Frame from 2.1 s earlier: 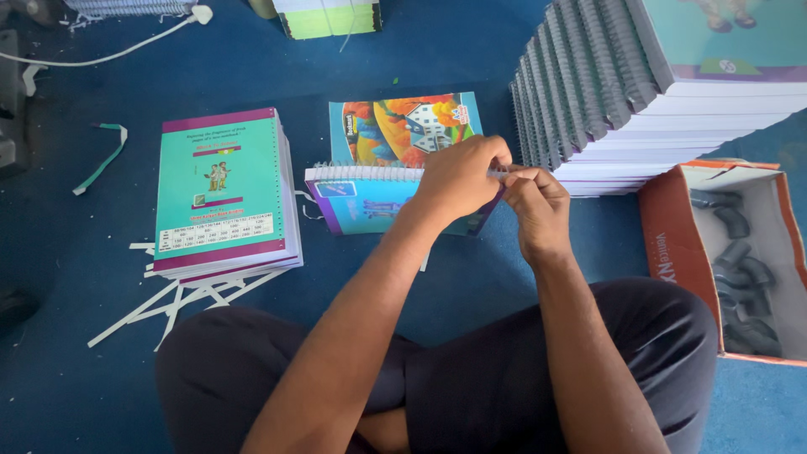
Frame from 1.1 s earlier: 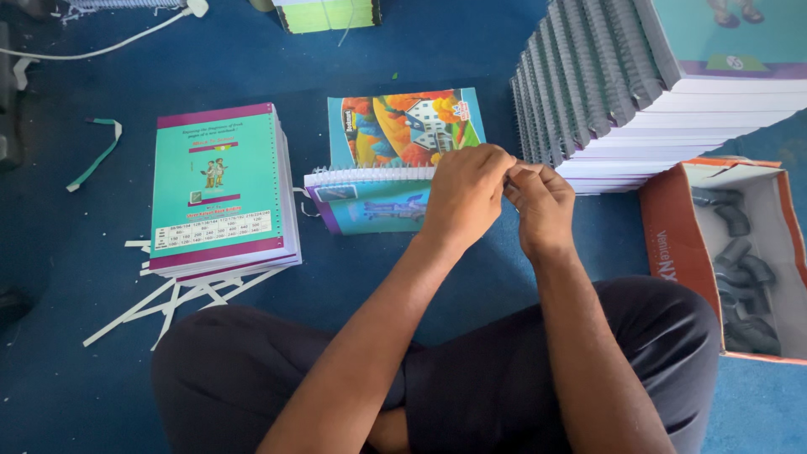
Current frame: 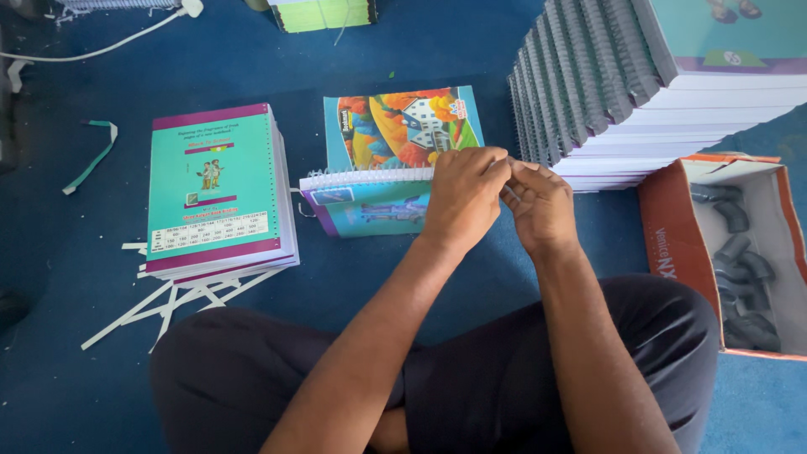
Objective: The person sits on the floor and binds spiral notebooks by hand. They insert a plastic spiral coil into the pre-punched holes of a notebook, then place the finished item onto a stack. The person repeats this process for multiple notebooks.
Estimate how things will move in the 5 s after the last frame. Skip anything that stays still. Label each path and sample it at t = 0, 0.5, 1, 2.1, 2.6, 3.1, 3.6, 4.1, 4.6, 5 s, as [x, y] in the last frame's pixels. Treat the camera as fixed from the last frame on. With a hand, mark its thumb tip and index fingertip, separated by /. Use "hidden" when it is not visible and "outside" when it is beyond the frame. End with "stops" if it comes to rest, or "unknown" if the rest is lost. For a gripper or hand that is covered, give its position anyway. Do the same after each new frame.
teal spiral-bound notebook: [395, 203] [394, 202] [393, 205] [412, 195] [407, 190] [415, 189] [426, 191] [418, 186] [525, 41] outside
left hand: [495, 177]/[505, 170] [501, 171]/[510, 151] [501, 179]/[495, 167] [351, 200]/[341, 180] [347, 197]/[339, 177] [373, 176]/[362, 137] [408, 180]/[426, 160] [401, 165]/[403, 137] [440, 48]/[433, 31] outside
right hand: [521, 163]/[513, 163] [519, 161]/[511, 163] [515, 162]/[510, 163] [473, 185]/[486, 167] [467, 190]/[479, 169] [465, 197]/[472, 175] [468, 199]/[474, 175] [498, 178]/[527, 157] [594, 114]/[578, 101] outside

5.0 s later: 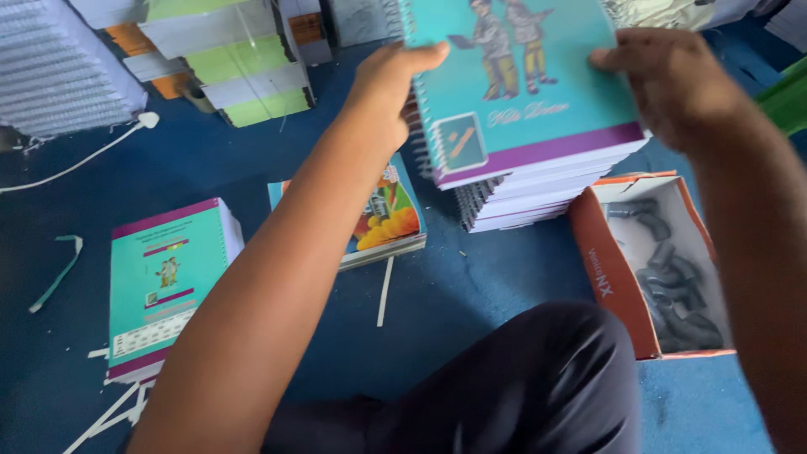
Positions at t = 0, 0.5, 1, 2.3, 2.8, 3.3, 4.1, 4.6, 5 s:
teal spiral-bound notebook: [520, 57] [584, 36] [567, 46] [554, 49] [520, 70] stops
left hand: [442, 47]/[446, 47] [518, 20]/[499, 34] [515, 45]/[497, 57] [492, 47]/[446, 65] [386, 118]/[374, 111] [285, 226]/[279, 210] [270, 308]/[267, 294] [194, 299]/[176, 288] [209, 296]/[177, 296]
right hand: [604, 51]/[601, 57] [653, 25]/[654, 30] [639, 45]/[645, 40] [627, 48]/[648, 41] [513, 65]/[523, 45] [350, 252]/[348, 233] [339, 289]/[339, 246] stops

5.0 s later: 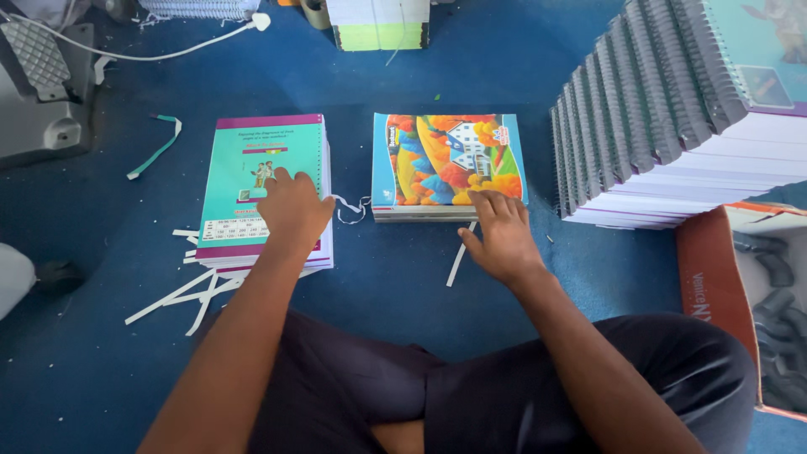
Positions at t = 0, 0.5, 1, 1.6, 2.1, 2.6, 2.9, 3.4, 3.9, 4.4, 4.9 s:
teal hole-punched unbound notebook: [261, 183] [261, 183] [261, 179] [263, 180] [265, 184] [264, 184] [262, 185] [263, 185] [267, 185] [286, 173] [284, 169]
left hand: [331, 202]/[304, 193] [319, 202]/[298, 185] [319, 195]/[291, 185] [324, 195]/[293, 182] [325, 198]/[293, 183] [324, 197]/[292, 183] [322, 197]/[291, 182] [325, 205]/[293, 178] [329, 202]/[298, 180] [285, 178]/[284, 187] [211, 184]/[283, 188]
right hand: [463, 232]/[474, 190] [464, 231]/[476, 189] [464, 230]/[475, 189] [355, 259]/[352, 223] [333, 255]/[332, 212] [322, 255]/[323, 208] [324, 246]/[322, 213] [315, 226]/[306, 219] [295, 225]/[291, 229] [326, 195]/[324, 193] [336, 167]/[316, 145]

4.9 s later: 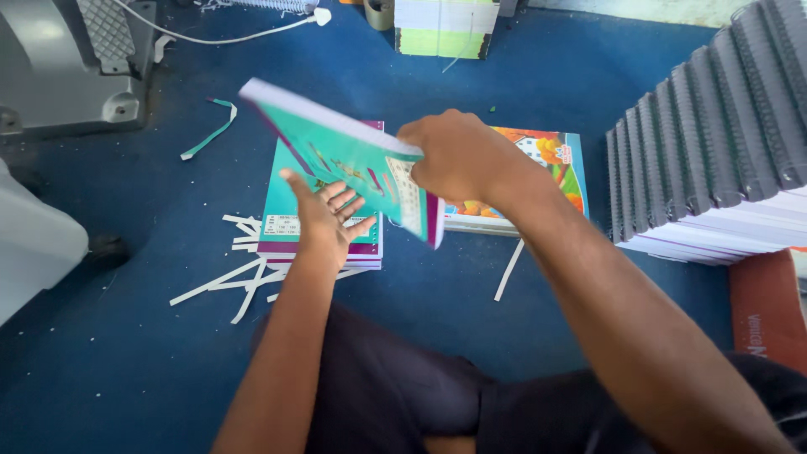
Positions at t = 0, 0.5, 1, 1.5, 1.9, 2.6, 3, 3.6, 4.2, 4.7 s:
teal hole-punched unbound notebook: [351, 164] [380, 189] [477, 195] [481, 208] [481, 207] [487, 205] [520, 148] [530, 141] stops
left hand: [284, 173]/[342, 183] [257, 174]/[329, 152] [406, 187]/[416, 180] [423, 203]/[422, 196] [423, 206]/[421, 197] [426, 205]/[425, 197] [451, 158]/[450, 126] [461, 146]/[450, 112] [454, 142]/[444, 116] [452, 139]/[444, 122]
right hand: [424, 169]/[403, 145] [503, 190]/[471, 165] [587, 229]/[558, 202] [570, 247]/[550, 226] [555, 260]/[575, 202] [560, 201]/[549, 203] [587, 176]/[584, 157] [590, 176]/[599, 147] [597, 156]/[605, 128] [596, 158]/[606, 131]

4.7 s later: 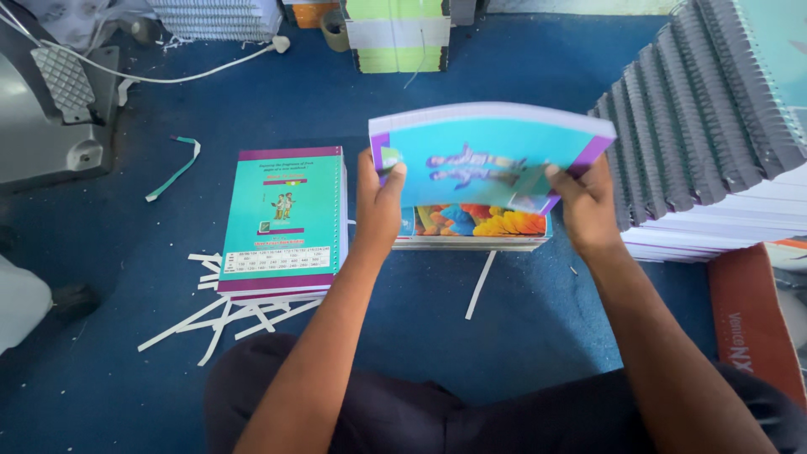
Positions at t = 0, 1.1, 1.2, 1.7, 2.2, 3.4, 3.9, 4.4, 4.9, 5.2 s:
teal hole-punched unbound notebook: [482, 159] [485, 174] [484, 176] [475, 196] stops
left hand: [401, 167]/[393, 150] [414, 163]/[406, 156] [415, 166]/[407, 158] [417, 183]/[410, 184] [417, 185]/[406, 188] [417, 199]/[414, 184] [464, 196]/[460, 201] [632, 238]/[625, 229] [681, 276]/[677, 264] [679, 274]/[676, 262]
right hand: [548, 174]/[555, 147] [550, 180]/[549, 168] [550, 182]/[549, 169] [535, 197]/[541, 185] [531, 202]/[565, 170] [540, 193]/[544, 182] [553, 202]/[557, 189] [680, 249]/[667, 233] outside outside

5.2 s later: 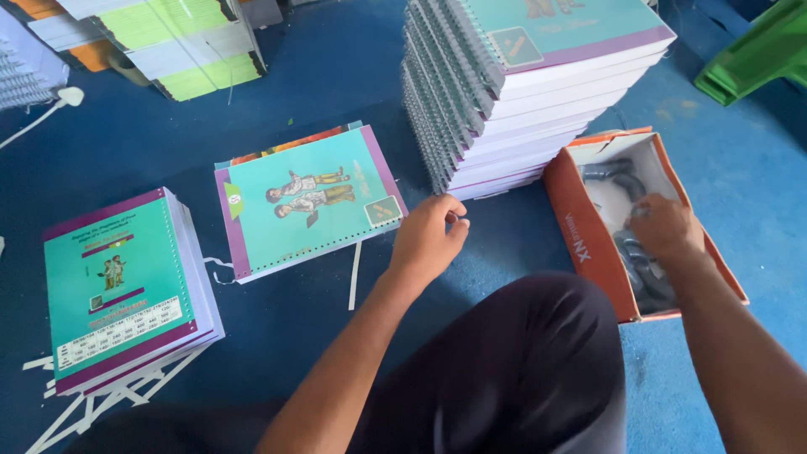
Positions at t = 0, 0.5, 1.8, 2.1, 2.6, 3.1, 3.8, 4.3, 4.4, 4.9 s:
clear plastic spiral coil: hidden hidden [269, 307] [256, 303] [253, 299] [262, 274] [268, 294] [261, 279] [262, 269] [212, 268]
left hand: [464, 223]/[459, 213] [458, 224]/[452, 212] [240, 301]/[270, 284] [260, 307]/[273, 289] [259, 303]/[257, 290] [219, 294]/[221, 285] [236, 316]/[257, 308] [199, 298]/[218, 297] [178, 298]/[195, 297] outside
right hand: [629, 218]/[641, 203] [631, 212]/[630, 209] [287, 291]/[263, 288] [282, 295]/[267, 281] [282, 302]/[279, 296] [315, 250]/[312, 256] [318, 247]/[323, 261] [334, 241]/[340, 249] [350, 225]/[354, 235] [420, 181]/[420, 191]

